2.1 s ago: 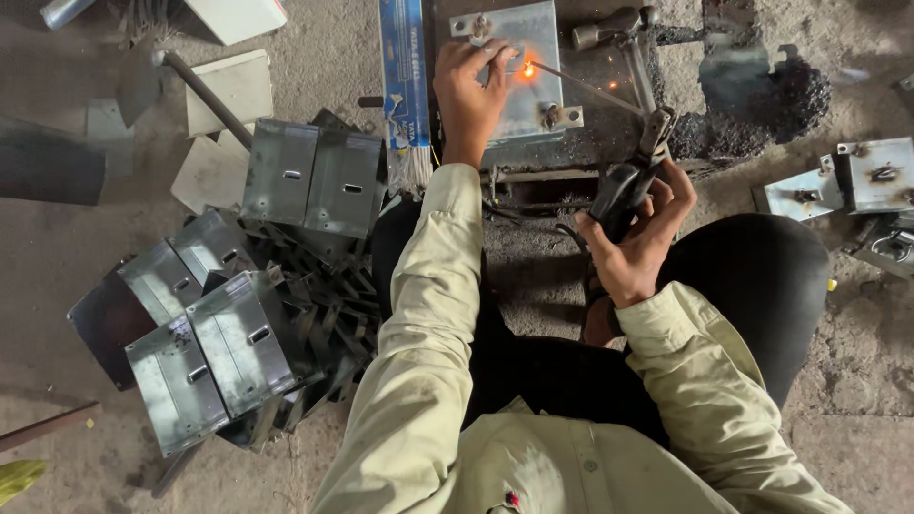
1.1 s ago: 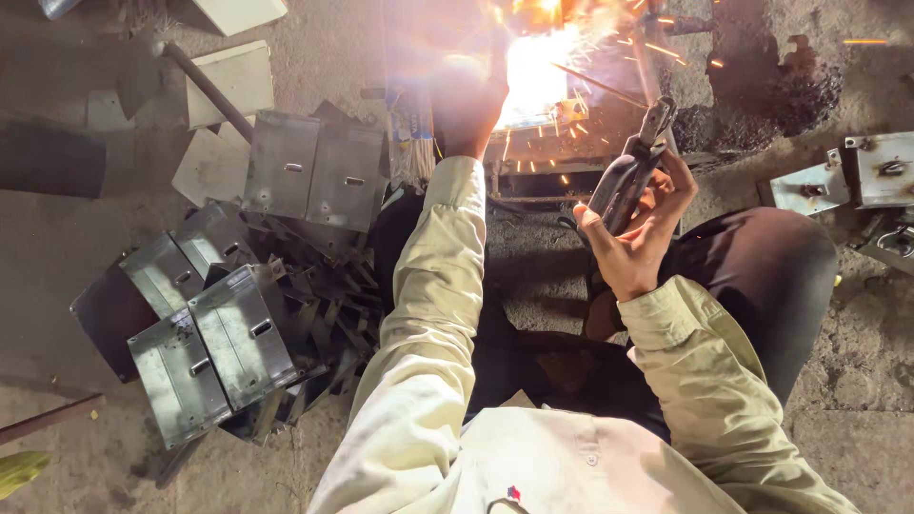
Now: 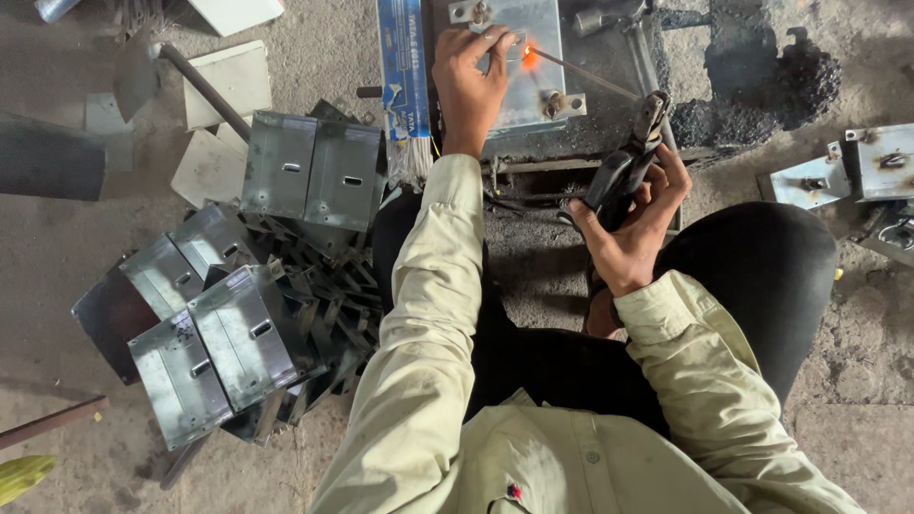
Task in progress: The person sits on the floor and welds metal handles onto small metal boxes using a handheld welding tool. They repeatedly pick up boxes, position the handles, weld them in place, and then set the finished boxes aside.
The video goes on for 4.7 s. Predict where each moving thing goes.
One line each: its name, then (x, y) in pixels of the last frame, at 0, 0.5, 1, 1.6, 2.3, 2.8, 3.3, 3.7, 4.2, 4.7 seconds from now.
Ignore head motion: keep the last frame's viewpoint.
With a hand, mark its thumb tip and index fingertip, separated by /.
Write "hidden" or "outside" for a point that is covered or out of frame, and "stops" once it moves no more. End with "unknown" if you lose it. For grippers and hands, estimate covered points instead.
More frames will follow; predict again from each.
black welding electrode holder: (624, 168) (628, 166) (774, 154) (806, 334) (893, 366) stops
galvanized metal box with ring handle: (517, 61) (521, 57) (512, 59) (519, 55) (539, 83) (547, 98) (609, 151) (582, 129) (576, 115) (599, 63)
left hand: (510, 37)/(505, 29) (491, 45)/(488, 39) (505, 34)/(506, 26) (504, 29)/(500, 14) (593, 126)/(482, 116) (460, 140)/(504, 111) (518, 184)/(612, 188) (532, 181)/(558, 157) (489, 175)/(559, 149) (557, 128)/(504, 81)
right hand: (576, 203)/(661, 153) (577, 205)/(661, 147) (733, 170)/(821, 149) (827, 327)/(794, 321) (631, 188)/(645, 211) (635, 183)/(648, 199) (650, 101)/(680, 62) (559, 227)/(568, 195) (565, 213)/(550, 179) (741, 193)/(745, 187)

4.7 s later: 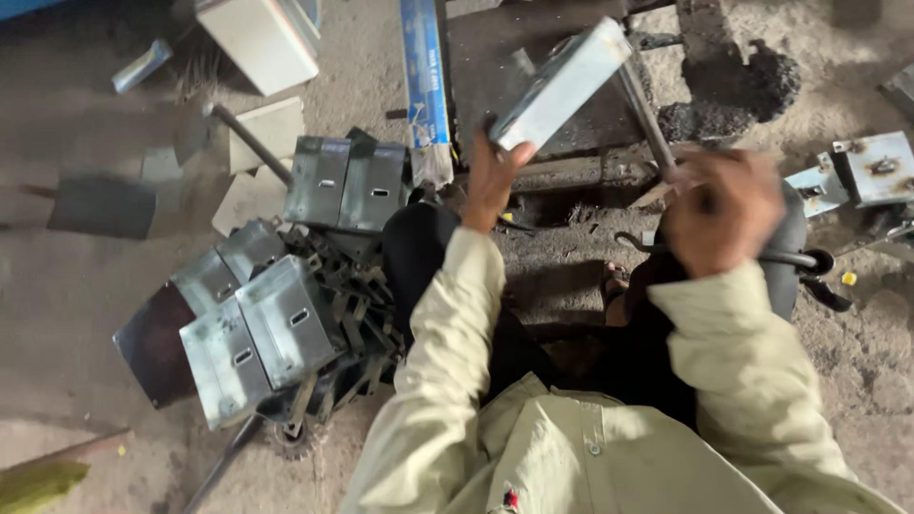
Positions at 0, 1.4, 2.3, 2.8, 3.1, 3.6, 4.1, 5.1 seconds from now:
black welding electrode holder: (825, 293) (612, 146) (631, 159) (625, 156) (624, 162) (621, 173) (615, 180) (511, 194)
galvanized metal box with ring handle: (560, 89) (515, 100) stops
left hand: (534, 144)/(492, 116) (586, 289)/(571, 278) (569, 293)/(564, 271) (564, 295)/(558, 274) (566, 298)/(560, 277) (565, 298)/(561, 279) (567, 300)/(563, 281) (586, 255)/(583, 225)
right hand: (687, 181)/(688, 174) (578, 169)/(636, 125) (596, 181)/(646, 142) (589, 183)/(633, 142) (599, 181)/(635, 150) (601, 182)/(632, 160) (595, 190)/(628, 171) (501, 240)/(510, 179)

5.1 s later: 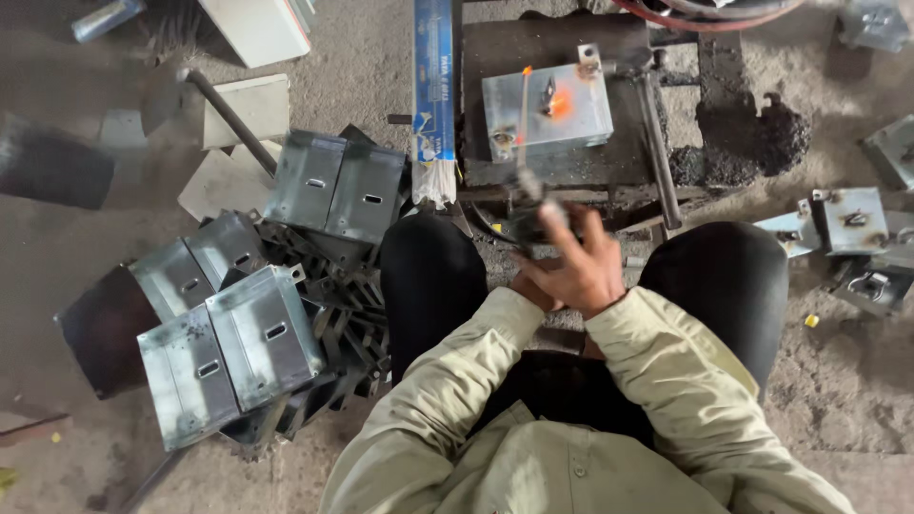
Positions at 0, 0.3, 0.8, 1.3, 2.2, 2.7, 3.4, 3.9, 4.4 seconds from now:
black welding electrode holder: (540, 214) (508, 213) (498, 212) (497, 206) (499, 204) (504, 204) (910, 277) (826, 377) (826, 377)
galvanized metal box with ring handle: (547, 111) (547, 111) (547, 111) (547, 111) (547, 111) (547, 111) (547, 111) (535, 109) (506, 114)
left hand: (585, 268)/(585, 238) (584, 269)/(582, 232) (580, 274)/(583, 241) (562, 223)/(546, 204) (573, 249)/(568, 226) (572, 233)/(563, 209) (507, 181)/(493, 144) (496, 168)/(459, 74) (465, 138)/(441, 126)
right hand: (516, 255)/(540, 198) (511, 253)/(497, 197) (505, 251)/(491, 195) (509, 254)/(487, 194) (511, 248)/(490, 187) (514, 252)/(498, 189) outside (872, 367)/(865, 366) (576, 305)/(574, 294)

